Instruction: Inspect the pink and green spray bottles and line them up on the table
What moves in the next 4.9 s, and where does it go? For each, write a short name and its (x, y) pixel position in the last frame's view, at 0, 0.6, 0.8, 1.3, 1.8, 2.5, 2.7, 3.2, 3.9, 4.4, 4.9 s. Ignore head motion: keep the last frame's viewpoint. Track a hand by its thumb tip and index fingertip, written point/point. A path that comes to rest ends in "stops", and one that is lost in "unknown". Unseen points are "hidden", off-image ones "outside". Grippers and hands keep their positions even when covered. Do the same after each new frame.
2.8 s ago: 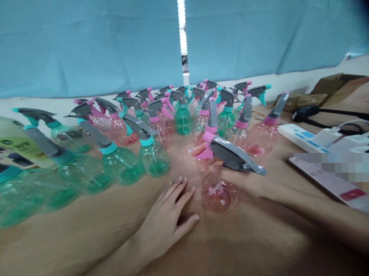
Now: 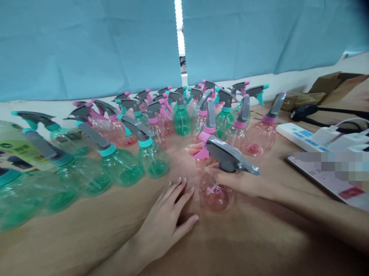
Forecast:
pink spray bottle with grey trigger head: (216, 179) (216, 179) (217, 179) (220, 179) (220, 179) (222, 180) (223, 181) (185, 159) (179, 149) stops
pink spray bottle with grey trigger head: (209, 131) (209, 131) (209, 131) (209, 131) (209, 131) (209, 131) (209, 131) (209, 131) (209, 131) (209, 131) (207, 140)
left hand: (195, 217)/(194, 190) (195, 217)/(194, 190) (195, 217)/(193, 190) (195, 215)/(193, 189) (194, 213)/(193, 187) (195, 213)/(192, 188) (195, 215)/(191, 191) (192, 222)/(191, 203) stops
right hand: (210, 170)/(216, 168) (216, 173)/(213, 167) (215, 171)/(216, 167) (215, 169)/(221, 166) (210, 170)/(202, 154) (212, 199)/(213, 169) (213, 200)/(216, 169) (181, 170)/(188, 149) (176, 157)/(183, 137) (206, 147)/(215, 141) (202, 138)/(215, 130)

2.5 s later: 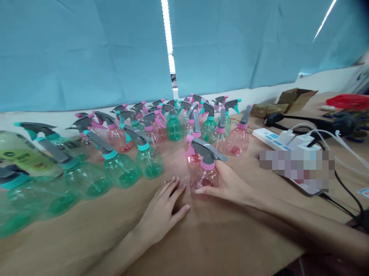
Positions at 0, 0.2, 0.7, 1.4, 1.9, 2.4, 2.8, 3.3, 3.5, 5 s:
pink spray bottle with grey trigger head: (206, 173) (207, 174) (177, 160) (173, 152) stops
pink spray bottle with grey trigger head: (194, 144) (194, 144) (194, 144) (194, 144) (194, 144) (195, 143) (202, 143) (201, 150) (203, 155) (198, 159)
left hand: (187, 206)/(184, 186) (187, 208)/(184, 189) (185, 213)/(184, 198) (184, 213)/(184, 197) (182, 211)/(183, 196) (182, 211)/(184, 195) (182, 210)/(184, 194) (182, 209)/(183, 193) (183, 209)/(184, 194) (181, 213)/(183, 193)
right hand: (200, 189)/(200, 166) (201, 190)/(202, 166) (174, 169)/(180, 151) (170, 159)/(175, 142) (194, 149)/(202, 144) (191, 142)/(202, 136) (199, 144)/(207, 139) (198, 151)/(202, 142) (202, 159)/(200, 147) (193, 151)/(196, 153)

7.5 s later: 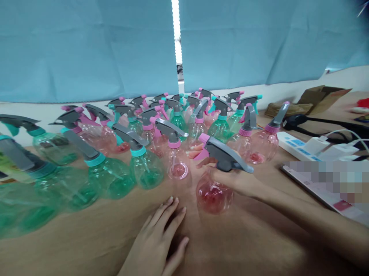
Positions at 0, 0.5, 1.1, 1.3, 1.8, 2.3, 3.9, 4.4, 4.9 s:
right hand: (208, 171)/(197, 156) (208, 172)/(201, 163) (211, 171)/(205, 162) (211, 170)/(203, 161) (214, 169)/(220, 166) (215, 170)/(217, 167) unknown

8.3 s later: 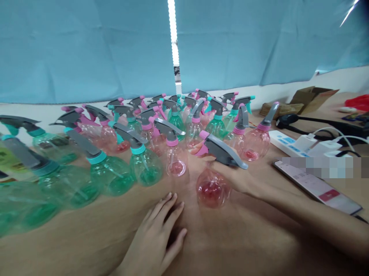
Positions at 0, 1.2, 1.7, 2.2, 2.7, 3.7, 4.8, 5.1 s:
pink spray bottle with grey trigger head: hidden (214, 175) (214, 175) (215, 175) (216, 176) (213, 187) (203, 151) (201, 148)

